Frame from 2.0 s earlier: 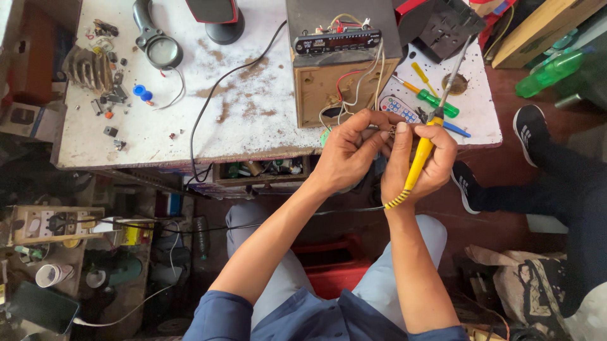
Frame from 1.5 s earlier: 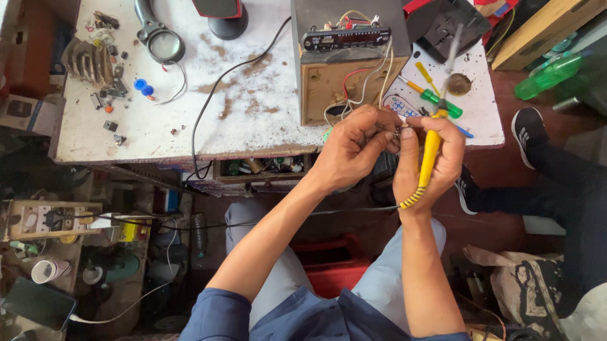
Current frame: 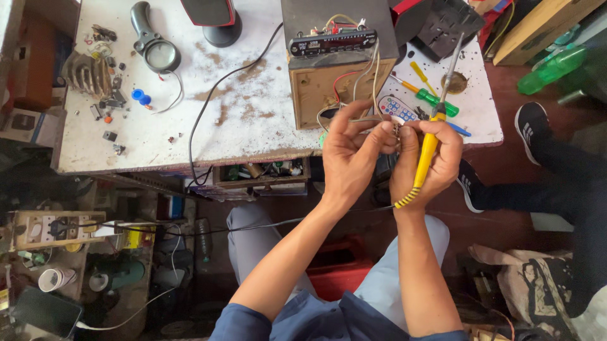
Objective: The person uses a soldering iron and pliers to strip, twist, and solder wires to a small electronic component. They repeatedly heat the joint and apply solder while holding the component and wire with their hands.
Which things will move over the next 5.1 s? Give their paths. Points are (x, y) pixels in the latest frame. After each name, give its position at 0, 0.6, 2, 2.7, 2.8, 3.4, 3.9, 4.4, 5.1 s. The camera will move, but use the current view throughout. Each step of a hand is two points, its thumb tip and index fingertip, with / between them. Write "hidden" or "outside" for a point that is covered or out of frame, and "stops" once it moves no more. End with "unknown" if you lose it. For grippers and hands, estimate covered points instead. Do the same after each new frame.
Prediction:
yellow soldering iron: (434, 128) (432, 127) (474, 133) (538, 188) (537, 190) (483, 207) (478, 202) (480, 203) (479, 150)
left hand: (384, 130)/(375, 114) (385, 130)/(389, 123) (387, 129)/(387, 125) (386, 130)/(384, 129) stops
right hand: (408, 126)/(425, 126) (405, 127)/(424, 126) (467, 137)/(467, 128) (545, 202)/(548, 192) (542, 206)/(546, 196) (491, 206)/(489, 200) (487, 202)/(482, 195) (488, 202)/(482, 195) (475, 155)/(468, 146)

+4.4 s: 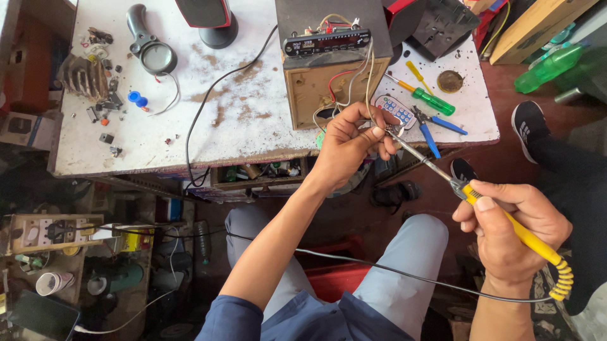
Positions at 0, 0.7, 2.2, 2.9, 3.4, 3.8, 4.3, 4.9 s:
yellow soldering iron: (476, 199) (474, 147) (425, 125) (422, 125) (427, 124) (433, 122) stops
left hand: (382, 128)/(380, 125) (378, 128)/(376, 126) (377, 120)/(380, 118) (374, 128)/(375, 109) (362, 118)/(363, 99) (368, 131)/(387, 114) (379, 127)/(387, 112) (375, 128)/(392, 118)
right hand: (483, 198)/(478, 192) (470, 151)/(464, 143) (399, 125)/(416, 108) (386, 131)/(410, 111) (399, 127)/(416, 109) (403, 125)/(421, 108) (404, 124)/(422, 113) (405, 122)/(422, 114)

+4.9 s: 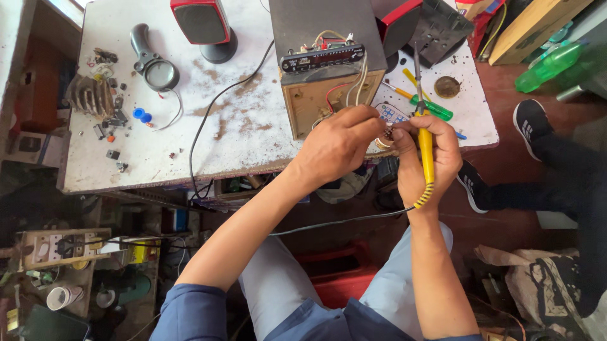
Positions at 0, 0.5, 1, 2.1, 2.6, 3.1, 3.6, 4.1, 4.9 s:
yellow soldering iron: (425, 133) (427, 130) (427, 125) (430, 127) (432, 131) (430, 134) (427, 140) (483, 158) (457, 213)
left hand: (368, 137)/(384, 127) (378, 131)/(379, 123) (378, 132)/(379, 123) (383, 130)/(381, 122) (365, 142)/(368, 128) (377, 136)/(380, 132) (377, 138)/(379, 134) (379, 135)/(378, 134) (377, 133)/(378, 132)
right hand: (397, 130)/(414, 121) (397, 132)/(416, 124) (395, 133)/(415, 124) (397, 134)/(421, 125) (396, 140)/(422, 131) (396, 142)/(420, 134) (394, 146)/(417, 138) (479, 171)/(485, 151) (453, 212)/(456, 197)

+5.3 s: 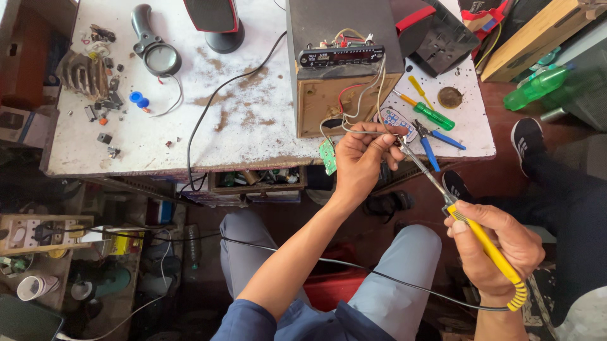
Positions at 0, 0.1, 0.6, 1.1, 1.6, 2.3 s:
yellow soldering iron: (463, 218) (462, 217) (462, 217) (485, 221) (490, 223) (191, 217)
small round component with attached wires: (400, 140) (400, 140) (399, 140) (400, 141) (397, 143) (347, 175)
left hand: (388, 135)/(389, 135) (388, 135)/(390, 135) (388, 133)/(390, 133) (388, 133)/(390, 133) (381, 136)/(387, 129) (221, 251)/(207, 226)
right hand: (459, 217)/(464, 203) (458, 216)/(462, 206) (461, 219)/(465, 211) (487, 224)/(491, 214) (490, 230)/(499, 220) (195, 250)/(198, 211)

